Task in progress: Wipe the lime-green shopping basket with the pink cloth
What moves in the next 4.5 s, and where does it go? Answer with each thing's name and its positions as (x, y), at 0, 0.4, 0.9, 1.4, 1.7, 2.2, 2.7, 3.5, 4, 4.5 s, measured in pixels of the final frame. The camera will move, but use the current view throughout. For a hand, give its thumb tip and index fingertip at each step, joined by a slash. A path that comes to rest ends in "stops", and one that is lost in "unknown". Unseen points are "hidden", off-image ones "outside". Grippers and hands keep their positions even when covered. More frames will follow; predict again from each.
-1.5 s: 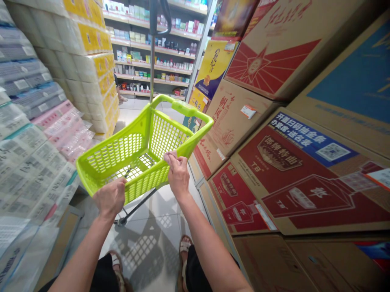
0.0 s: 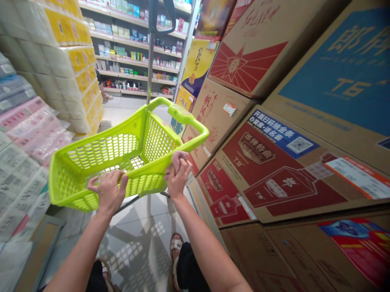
pink cloth: (179, 161) (178, 161) (179, 157) (176, 158) (163, 169) (168, 166) (162, 172) (156, 175) (142, 175) (141, 176)
left hand: (125, 175)/(127, 176) (117, 174)/(120, 176) (113, 173)/(115, 176) (115, 175)/(116, 177) (117, 175)/(118, 178) (123, 179)/(123, 177) (122, 181)/(125, 177) (117, 182)/(126, 179) (113, 182)/(122, 181) (115, 182)/(114, 191)
right hand: (173, 170)/(174, 160) (176, 170)/(175, 159) (177, 167)/(177, 159) (173, 170)/(173, 160) (164, 175)/(163, 166) (168, 173)/(167, 164) (161, 178)/(158, 169) (154, 182)/(148, 177) (143, 182)/(138, 179) (143, 183)/(138, 180)

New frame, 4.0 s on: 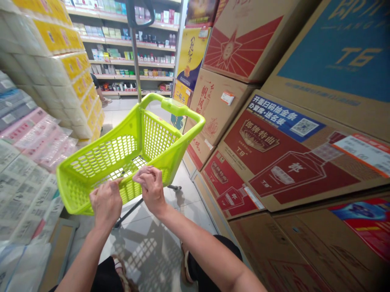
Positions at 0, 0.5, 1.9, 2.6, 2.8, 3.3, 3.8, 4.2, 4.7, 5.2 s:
lime-green shopping basket cart: (133, 156) (133, 155) (137, 151) (136, 151) (138, 149) (135, 147) (132, 146) (128, 144) (122, 144) (114, 143)
pink cloth: (143, 173) (141, 174) (136, 185) (144, 165) (143, 164) (154, 159) (142, 172) (147, 168) (142, 178) (147, 170)
left hand: (114, 181)/(123, 180) (116, 181)/(117, 190) (120, 184)/(120, 191) (121, 187)/(125, 191) (123, 201)/(119, 193) (133, 200)/(131, 195) (126, 200)/(123, 196) (129, 194)/(125, 194) (124, 192)/(119, 194) (115, 182)/(110, 190)
right hand: (144, 179)/(139, 177) (144, 180)/(138, 178) (142, 186)/(134, 185) (146, 174)/(140, 166) (144, 176)/(137, 167) (156, 167)/(150, 159) (143, 185)/(134, 177) (153, 177)/(142, 171) (144, 192)/(136, 184) (149, 184)/(140, 174)

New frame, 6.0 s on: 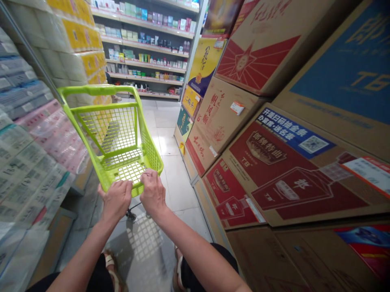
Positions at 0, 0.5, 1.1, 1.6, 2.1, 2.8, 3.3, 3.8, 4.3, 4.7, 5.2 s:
lime-green shopping basket cart: (116, 141) (119, 143) (125, 144) (129, 144) (130, 145) (130, 145) (132, 147) (130, 145) (131, 145) stops
pink cloth: (147, 174) (130, 184) (152, 176) (125, 186) (125, 206) (127, 209) (157, 208) (163, 199) (160, 201) (154, 205) (163, 199)
left hand: (132, 182)/(133, 189) (118, 177)/(113, 166) (119, 175)/(114, 165) (98, 175)/(114, 167) (103, 172)/(119, 170) (104, 172)/(120, 172) (100, 170)/(121, 171) (107, 167)/(121, 168) (134, 181)/(125, 169) (147, 187)/(138, 172) (140, 179)/(130, 169)
right hand: (147, 183)/(143, 179) (132, 197)/(125, 188) (147, 189)/(146, 183) (124, 198)/(120, 188) (121, 184)/(120, 187) (122, 190)/(122, 185) (144, 194)/(145, 191) (156, 182)/(157, 182) (150, 183)/(150, 186) (147, 183)/(147, 186) (157, 180)/(155, 182)

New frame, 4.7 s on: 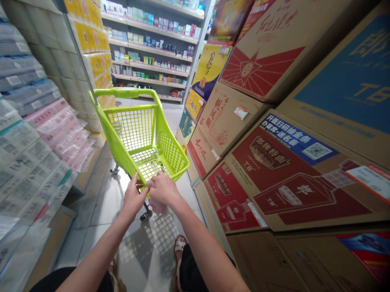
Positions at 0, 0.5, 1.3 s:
pink cloth: (158, 205) (166, 200) (176, 186)
left hand: (151, 187)/(143, 173) (145, 179)/(135, 169) (130, 177)/(129, 168)
right hand: (151, 184)/(151, 187) (161, 181)/(159, 183) (173, 173)/(171, 173)

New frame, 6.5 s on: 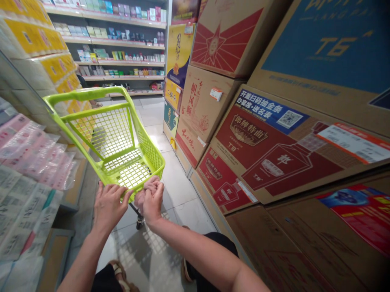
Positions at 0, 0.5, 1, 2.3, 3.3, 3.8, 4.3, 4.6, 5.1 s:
pink cloth: (146, 191) (142, 198) (138, 204) (125, 214) (127, 212) (129, 211) (133, 207) (135, 204) (135, 202)

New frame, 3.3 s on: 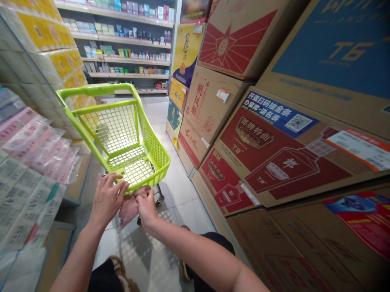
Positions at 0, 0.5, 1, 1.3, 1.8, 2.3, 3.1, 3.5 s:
pink cloth: (130, 208) (132, 207) (136, 203) (138, 201) (138, 199) (136, 202) (142, 196) (158, 179)

